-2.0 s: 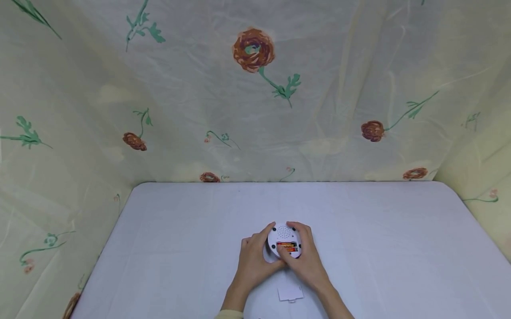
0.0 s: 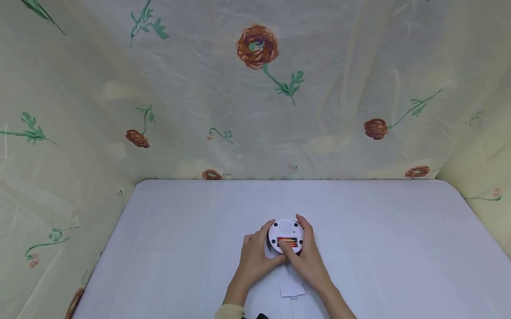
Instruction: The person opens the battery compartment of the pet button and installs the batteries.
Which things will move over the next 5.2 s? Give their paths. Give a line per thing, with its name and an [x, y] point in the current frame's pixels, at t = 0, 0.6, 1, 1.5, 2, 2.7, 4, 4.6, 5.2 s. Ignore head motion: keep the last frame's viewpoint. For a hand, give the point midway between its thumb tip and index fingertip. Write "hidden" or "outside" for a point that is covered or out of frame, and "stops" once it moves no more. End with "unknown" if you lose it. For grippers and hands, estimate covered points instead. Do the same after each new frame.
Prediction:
white battery cover: [292, 289] [292, 289] [292, 289] [292, 289] [295, 280] [302, 259] [291, 241] stops
right hand: [296, 223] [315, 230] [302, 267] [300, 282] [302, 274] [309, 256] [301, 239] stops

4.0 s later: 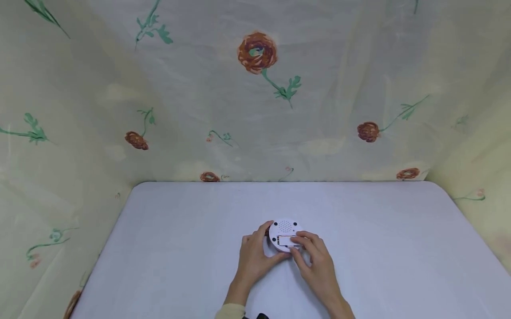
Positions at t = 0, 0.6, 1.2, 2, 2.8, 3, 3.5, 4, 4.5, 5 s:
white battery cover: [289, 241] [288, 240] [288, 240] [287, 240] [287, 241] [286, 241] [287, 241] [286, 237] [281, 230] hidden
right hand: [299, 239] [299, 237] [298, 237] [297, 237] [299, 229] [299, 229] [299, 229] [303, 226] [296, 234] [297, 233]

